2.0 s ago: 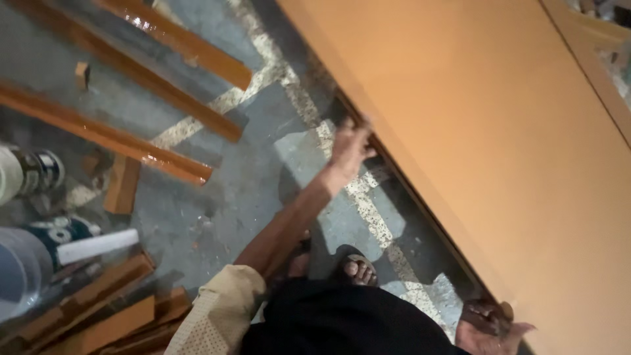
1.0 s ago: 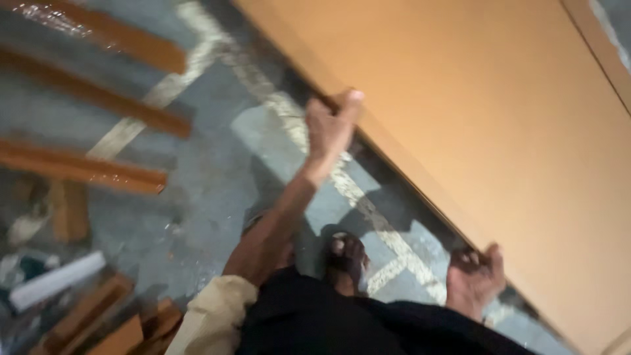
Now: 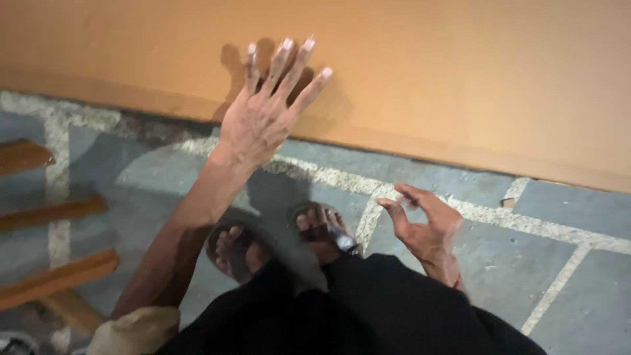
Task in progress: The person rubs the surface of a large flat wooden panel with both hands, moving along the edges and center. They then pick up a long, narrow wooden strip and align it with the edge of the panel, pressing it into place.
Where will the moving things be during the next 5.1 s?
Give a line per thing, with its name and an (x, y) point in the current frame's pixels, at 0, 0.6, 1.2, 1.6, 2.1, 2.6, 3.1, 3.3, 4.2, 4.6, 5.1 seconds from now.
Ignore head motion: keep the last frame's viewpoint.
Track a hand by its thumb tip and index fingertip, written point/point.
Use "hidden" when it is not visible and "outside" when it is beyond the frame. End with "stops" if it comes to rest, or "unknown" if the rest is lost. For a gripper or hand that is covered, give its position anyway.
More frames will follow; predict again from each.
long narrow brown edge strip: (306, 130) (299, 129) (227, 111) (226, 116) (202, 107) (181, 104) (164, 102) (165, 98) (162, 98) (218, 115) (330, 137)
left hand: (276, 102)/(324, 69) (287, 107)/(309, 60) (283, 95)/(309, 60) (211, 87)/(230, 46) (148, 121)/(132, 43) (129, 86)/(123, 45) (110, 105)/(81, 41) (116, 107)/(79, 40) (119, 106)/(85, 43) (95, 107)/(81, 62) unknown
right hand: (386, 194)/(402, 176) (336, 139)/(321, 67) (303, 138)/(324, 62) (301, 150)/(311, 78) (310, 144)/(310, 81) (214, 125)/(188, 60) (197, 124)/(169, 59) (201, 125)/(174, 60) (166, 120)/(146, 45) (170, 127)/(144, 57) (345, 158)/(357, 100)

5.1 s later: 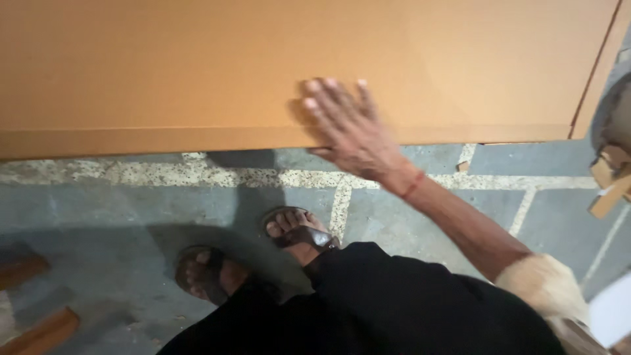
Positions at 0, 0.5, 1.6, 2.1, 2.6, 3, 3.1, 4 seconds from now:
long narrow brown edge strip: (291, 137) (312, 139) (340, 137) (347, 138) (337, 132) (359, 133) (358, 132) (367, 138)
right hand: (311, 155)/(311, 95) (370, 131)/(358, 90) (413, 155)/(445, 89) (414, 154)/(438, 106) (415, 170)/(396, 153) (410, 129)/(387, 123) (407, 128)/(386, 128) (400, 177)/(406, 158)

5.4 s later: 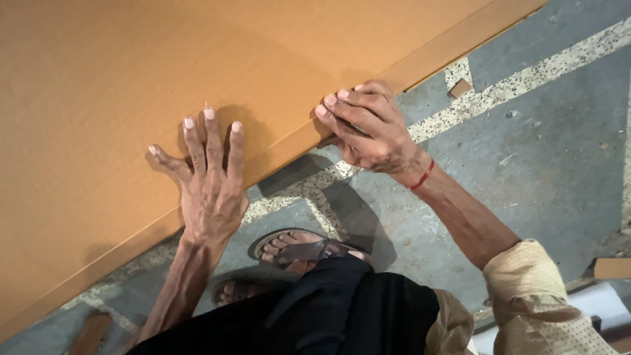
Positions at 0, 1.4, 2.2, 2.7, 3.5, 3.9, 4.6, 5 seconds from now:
long narrow brown edge strip: (278, 154) (274, 156) (256, 166) (217, 194) (198, 207) (186, 212) (190, 209) (185, 212)
left hand: (221, 172)/(234, 126) (224, 168)/(235, 120) (232, 167)/(229, 115) (160, 211)/(140, 165) (155, 214)/(142, 178) (160, 208)/(130, 177) (153, 215)/(130, 178) (153, 216)/(126, 181)
right hand: (339, 124)/(320, 112) (322, 134)/(308, 107) (289, 152)/(261, 110) (276, 167)/(241, 129) (262, 167)/(217, 157) (210, 211)/(166, 188) (242, 187)/(200, 159) (279, 170)/(237, 100)

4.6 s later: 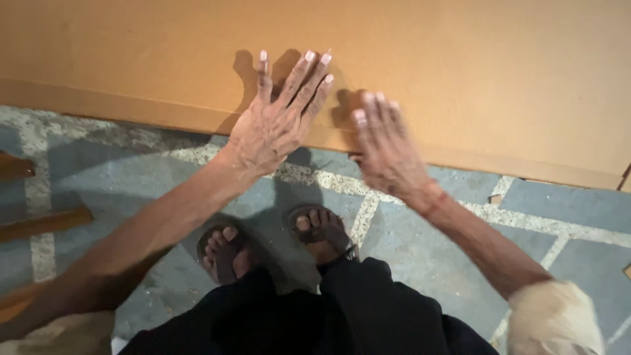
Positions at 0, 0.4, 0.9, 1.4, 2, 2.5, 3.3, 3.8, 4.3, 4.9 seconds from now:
long narrow brown edge strip: (315, 138) (324, 138) (331, 140) (340, 140) (347, 141) (348, 140) (221, 109) (212, 110) (209, 115) (186, 101)
left hand: (289, 116)/(327, 76) (292, 118)/(323, 75) (293, 116)/(324, 74) (290, 113)/(322, 71) (285, 117)/(320, 72) (292, 113)/(321, 73) (166, 79)/(181, 37) (189, 73)/(198, 30) (179, 94)/(176, 32) (164, 90)/(187, 90)
right hand: (353, 154)/(363, 110) (426, 166)/(472, 104) (352, 127)/(372, 95) (383, 149)/(433, 120) (391, 179)/(441, 174) (428, 157)/(440, 97) (420, 152)/(437, 100) (232, 144)/(215, 57) (210, 124)/(197, 55) (227, 121)/(197, 60)

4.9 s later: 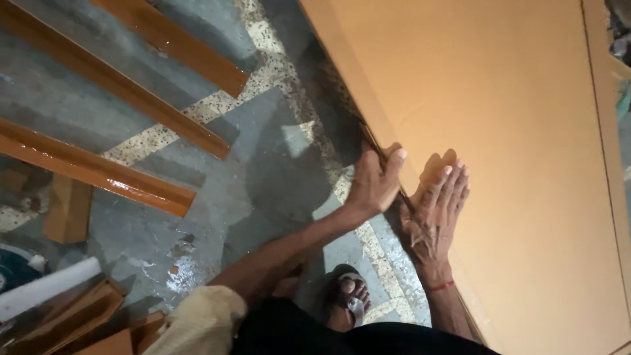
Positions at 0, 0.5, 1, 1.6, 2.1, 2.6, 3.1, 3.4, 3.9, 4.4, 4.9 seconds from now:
long narrow brown edge strip: (394, 168) (394, 156) (397, 155) (398, 159) (395, 161) (399, 167) (406, 176) (406, 171) (404, 175) (395, 165) (401, 169)
left hand: (400, 156)/(390, 156) (405, 147)/(381, 140) (406, 132)/(392, 140) (402, 130)/(381, 124) (422, 172)/(364, 135) (421, 179)/(356, 118) (397, 154)/(340, 97) (360, 129)/(321, 79) (316, 108)/(288, 55) (400, 170)/(343, 98) (392, 157)/(341, 84)
right hand: (400, 199)/(449, 171) (401, 195)/(450, 168) (401, 195)/(452, 169) (399, 196)/(452, 169) (403, 195)/(434, 167) (401, 193)/(452, 167) stops

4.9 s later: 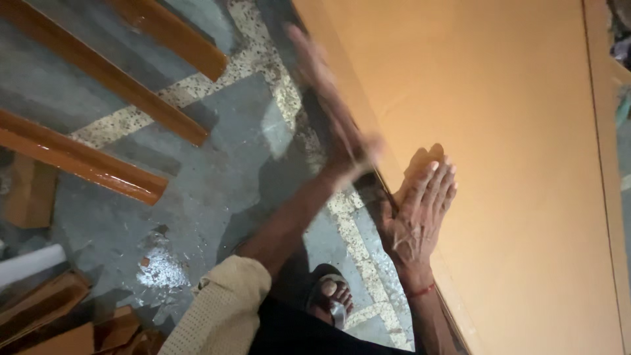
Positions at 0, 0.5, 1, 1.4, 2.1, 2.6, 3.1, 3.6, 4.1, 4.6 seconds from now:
long narrow brown edge strip: (383, 163) (383, 168) (387, 172) (387, 170) (390, 178) (397, 200) (402, 204) stops
left hand: (370, 146)/(314, 62) (383, 138)/(355, 37) (316, 117)/(283, 65) (385, 140)/(377, 123) (388, 127)/(380, 130) (385, 133)/(366, 143) (387, 131)/(370, 131) (388, 127)/(368, 128) (386, 130)/(374, 130) (384, 125)/(370, 125)
right hand: (381, 193)/(435, 161) (379, 191)/(435, 165) (379, 193)/(436, 165) (381, 194)/(436, 164) (376, 193)/(434, 163) (370, 159)/(415, 125) (380, 196)/(437, 170) (394, 212)/(445, 185) (404, 167)/(425, 123) (378, 177)/(422, 128)

